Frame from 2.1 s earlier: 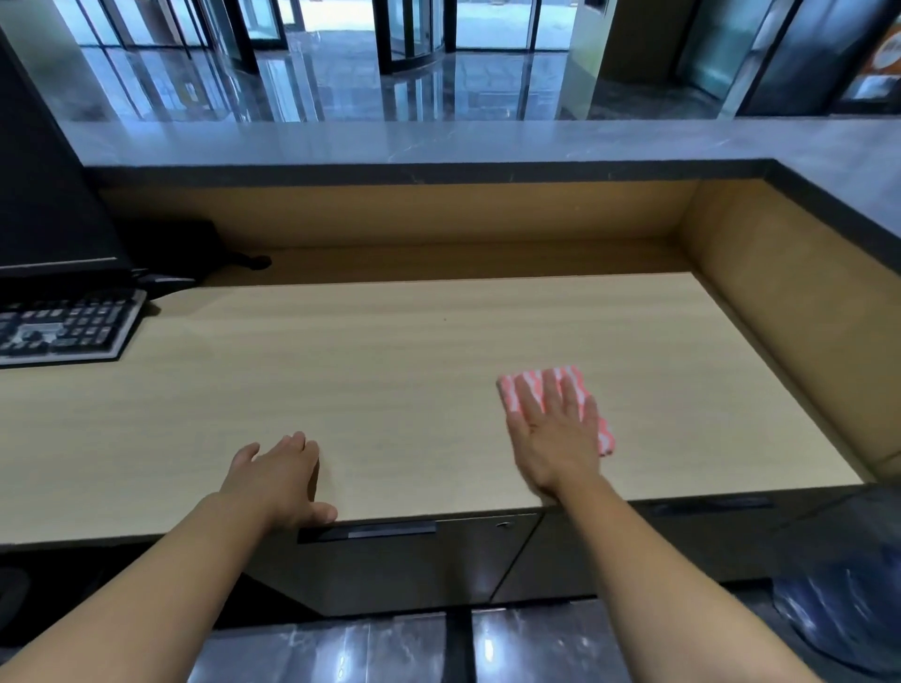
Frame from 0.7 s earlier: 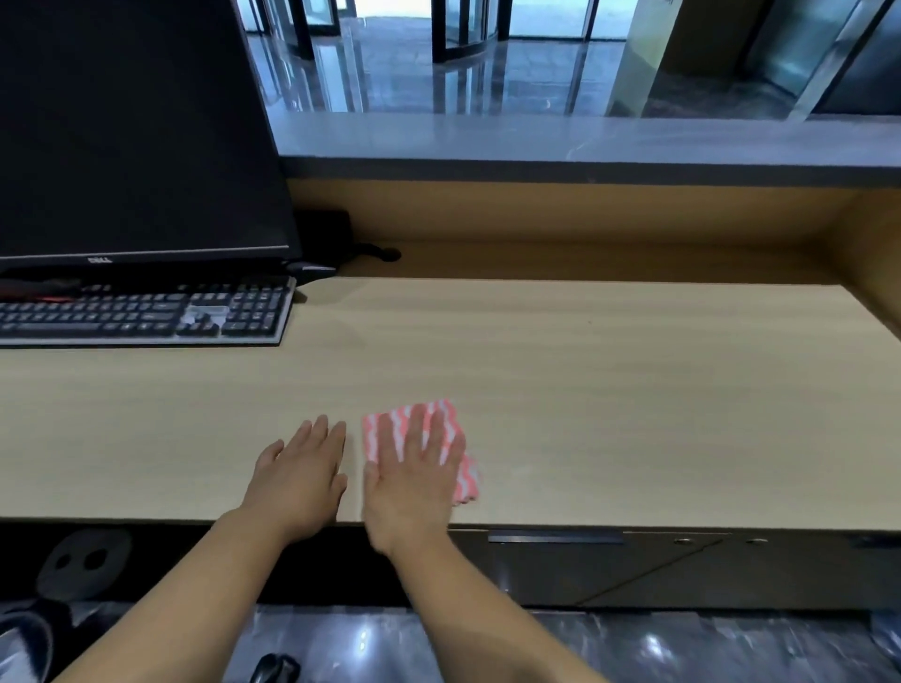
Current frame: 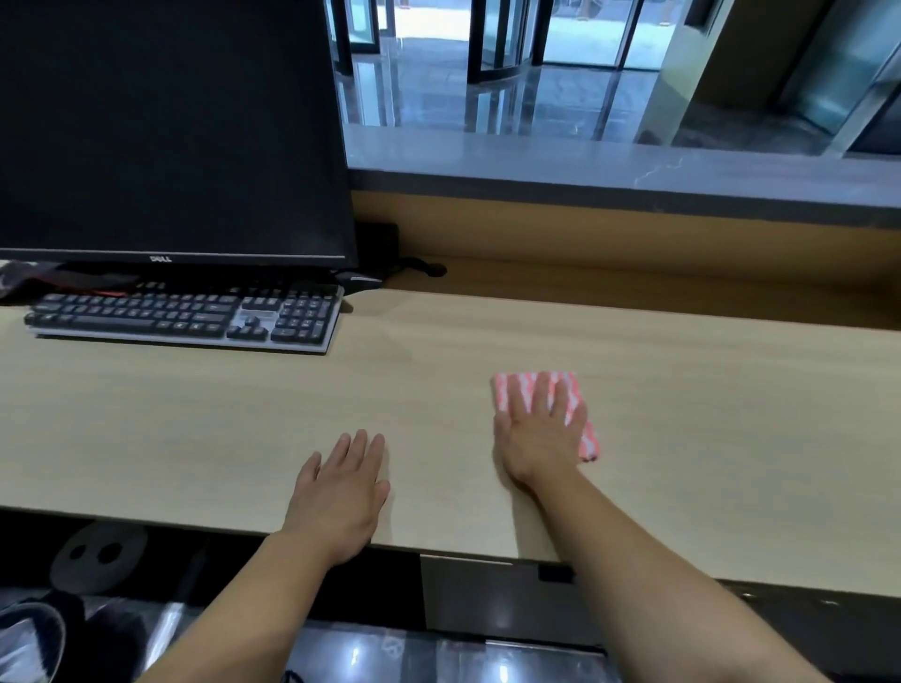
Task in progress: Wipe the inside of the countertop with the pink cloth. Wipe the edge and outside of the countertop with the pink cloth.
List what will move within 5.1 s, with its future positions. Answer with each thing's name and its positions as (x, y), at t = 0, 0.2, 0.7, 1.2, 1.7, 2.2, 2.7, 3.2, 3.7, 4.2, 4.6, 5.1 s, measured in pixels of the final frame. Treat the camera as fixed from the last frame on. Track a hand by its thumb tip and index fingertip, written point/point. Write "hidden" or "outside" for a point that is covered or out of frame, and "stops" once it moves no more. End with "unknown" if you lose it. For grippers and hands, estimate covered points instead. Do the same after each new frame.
pink and white striped cloth: (543, 413) (426, 412) (576, 336) (420, 327) (552, 297) (520, 277) (608, 336) (633, 429) (634, 482) (605, 274) (517, 130) (437, 141)
left hand: (384, 470)/(378, 425) (378, 454)/(371, 409) (426, 397)/(411, 361) (407, 367)/(390, 333) (450, 347)/(437, 317) (451, 347)/(438, 316) (485, 364)/(481, 336) (495, 436)/(512, 395) (517, 437)/(535, 382) (518, 292)/(537, 228) (470, 214)/(461, 166) (436, 182)/(428, 136)
right hand: (507, 406)/(515, 372) (382, 430)/(377, 391) (543, 332)/(545, 310) (395, 341)/(383, 320) (525, 295)/(530, 307) (491, 282)/(485, 261) (577, 328)/(583, 306) (597, 426)/(584, 389) (579, 496)/(591, 461) (605, 264)/(589, 216) (536, 169)/(500, 143) (417, 164)/(391, 140)

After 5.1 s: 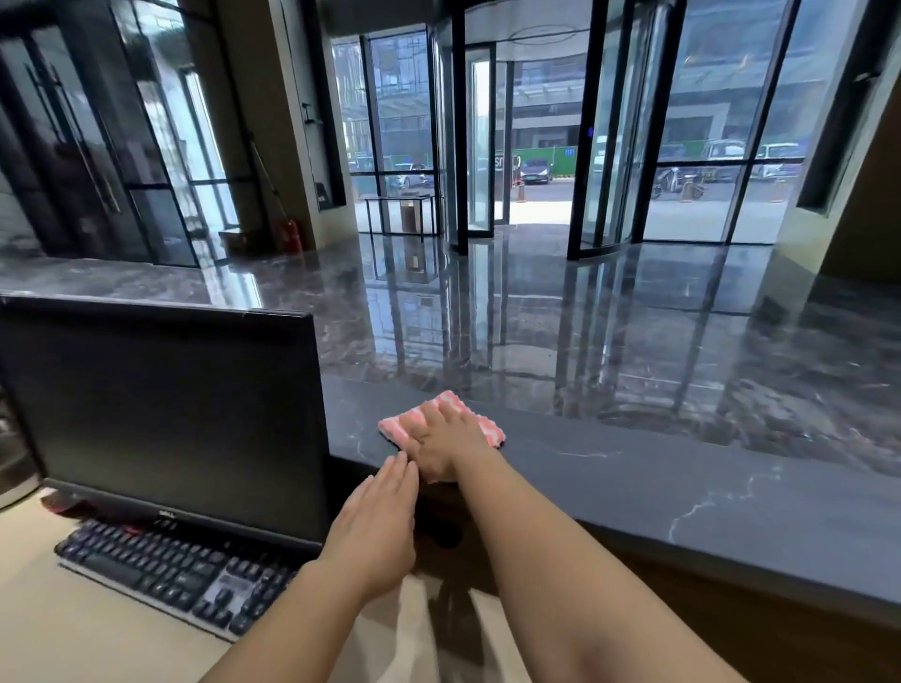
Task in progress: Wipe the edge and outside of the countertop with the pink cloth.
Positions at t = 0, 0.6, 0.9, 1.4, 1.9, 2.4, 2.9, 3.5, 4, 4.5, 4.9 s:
pink and white striped cloth: (442, 424) (718, 468) (665, 484) (704, 494) outside (672, 453) (698, 466) (458, 474) (659, 518) outside outside
left hand: (411, 499)/(415, 441) (487, 491)/(505, 441) (460, 507)/(474, 452) (528, 509)/(550, 449) (588, 541)/(626, 475) (559, 518)/(604, 472) (470, 537)/(484, 478) (408, 559)/(443, 505) (645, 616)/(659, 587) outside outside
right hand: (412, 453)/(394, 420) (672, 462)/(658, 425) (617, 469)/(633, 438) (652, 500)/(635, 452) (888, 516)/(889, 484) (634, 454)/(610, 430) (652, 451)/(655, 425) (455, 506)/(417, 447) (647, 552)/(604, 487) outside outside

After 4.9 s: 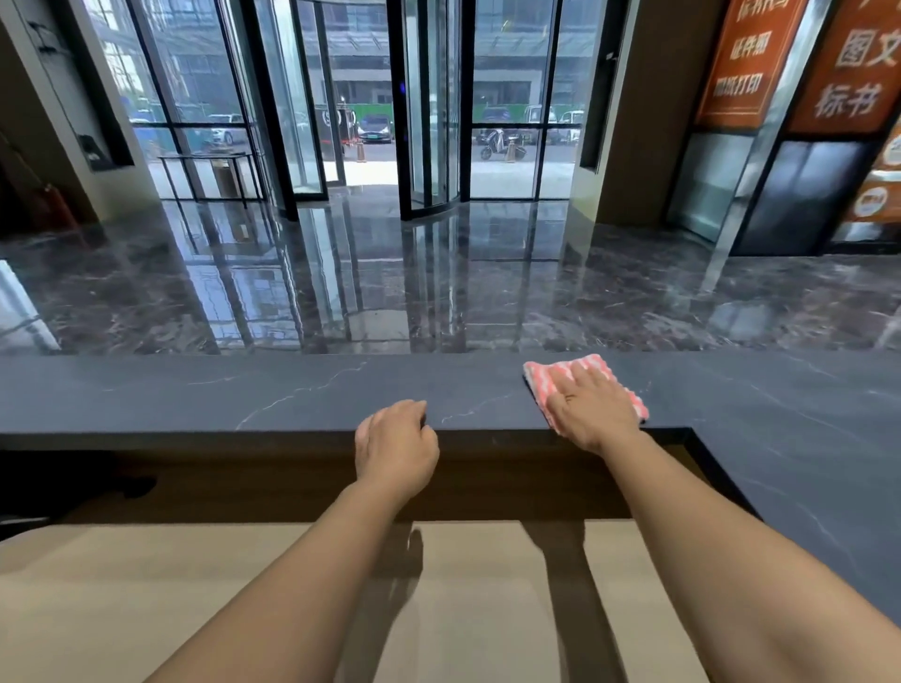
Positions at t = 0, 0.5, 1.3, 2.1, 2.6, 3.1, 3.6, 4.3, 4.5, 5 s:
pink and white striped cloth: (583, 390) (424, 371) (550, 381) (672, 383) (485, 401) (642, 416) (441, 421) (619, 402) (747, 408) (690, 378)
left hand: (421, 416)/(424, 401) (378, 413)/(383, 394) (388, 422)/(389, 402) (481, 413)/(496, 394) (433, 429)/(453, 418) (474, 434)/(491, 392) (320, 462)/(332, 401) (493, 426)/(516, 376) (567, 421)/(591, 382) (655, 435)/(674, 409)
right hand: (554, 387)/(555, 365) (393, 381)/(399, 352) (517, 377)/(530, 350) (637, 371)/(645, 353) (454, 421)/(453, 377) (596, 413)/(636, 385) (386, 434)/(431, 390) (591, 405)/(589, 367) (709, 392)/(715, 372) (658, 373)/(649, 351)

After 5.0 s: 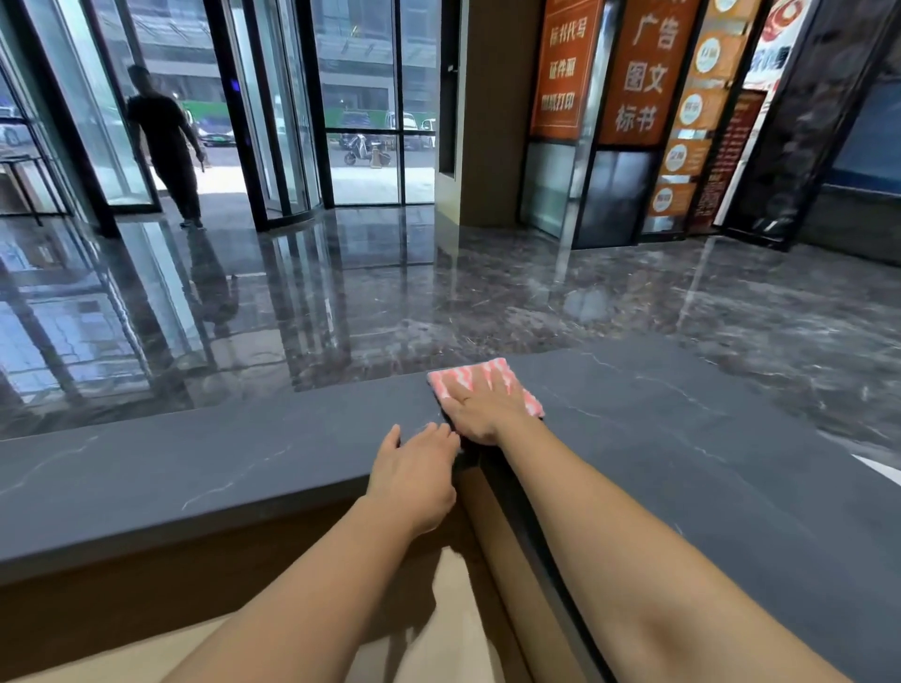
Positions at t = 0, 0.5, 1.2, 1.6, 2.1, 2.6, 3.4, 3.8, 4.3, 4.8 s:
pink and white striped cloth: (484, 391) (596, 389) (694, 486) (600, 526) (629, 419) (619, 405) (671, 362) (646, 406) (642, 399) (699, 422)
left hand: (438, 467)/(461, 432) (432, 469)/(458, 417) (509, 593)/(525, 503) (550, 616)/(553, 522) (568, 493)/(558, 435) (604, 450)/(569, 426) (606, 452)/(565, 408) (609, 464)/(559, 430) (608, 486)/(550, 448) (608, 486)/(554, 466)
right hand: (452, 392)/(447, 368) (557, 374)/(557, 374) (647, 477)/(626, 444) (557, 557)/(530, 499) (597, 425)/(569, 398) (594, 413)/(572, 388) (636, 357)/(630, 341) (614, 411)/(596, 383) (608, 399)/(593, 376) (669, 424)/(652, 394)

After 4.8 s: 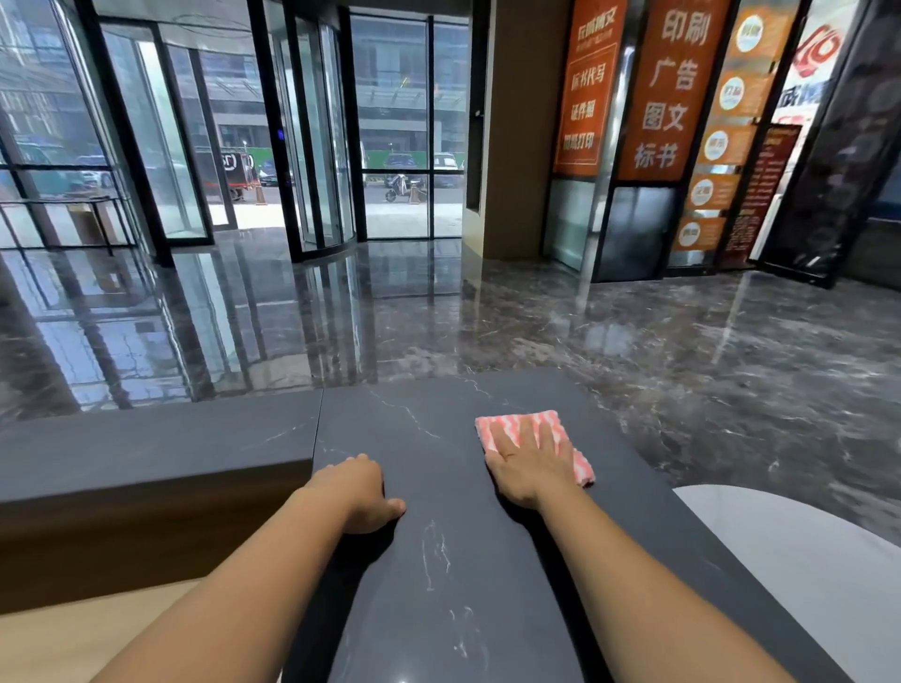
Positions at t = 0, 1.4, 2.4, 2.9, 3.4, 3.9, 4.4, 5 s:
pink and white striped cloth: (532, 448) (499, 480) (548, 541) (665, 552) (659, 608) (686, 659) outside outside
left hand: (405, 499)/(376, 480) (439, 506)/(427, 486) (441, 582)/(439, 535) (459, 652)/(452, 578) (463, 665)/(463, 588) outside/(466, 606) outside/(460, 644) outside/(438, 660)
right hand: (497, 447)/(499, 420) (465, 491)/(457, 455) (502, 552)/(500, 503) (621, 544)/(606, 514) (609, 610)/(603, 545) (617, 652)/(602, 590) outside/(731, 630) outside/(686, 668)

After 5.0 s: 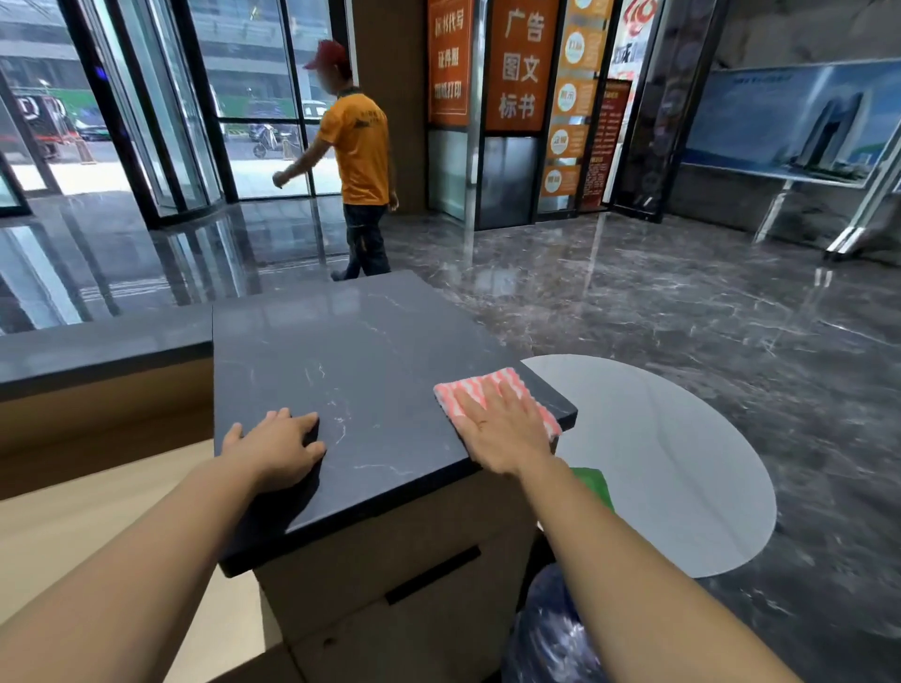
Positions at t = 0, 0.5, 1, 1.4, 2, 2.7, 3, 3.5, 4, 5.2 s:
pink and white striped cloth: (494, 408) (460, 400) (472, 388) (430, 404) (425, 374) (283, 328) (235, 344) (367, 317) (236, 378) (252, 427)
left hand: (321, 437)/(316, 407) (317, 442)/(309, 412) (301, 440)/(286, 409) (237, 433)/(228, 394) (216, 437)/(237, 426) (221, 393)/(243, 387) (190, 373)/(218, 374) (186, 366)/(217, 387) (164, 381)/(218, 405) (146, 410)/(216, 429)
right hand: (463, 416)/(456, 383) (426, 405)/(427, 375) (438, 391)/(435, 366) (392, 407)/(399, 376) (390, 369)/(403, 350) (253, 334)/(254, 315) (204, 355)/(203, 341) (348, 321)/(339, 314) (190, 400)/(190, 375) (198, 448)/(201, 414)

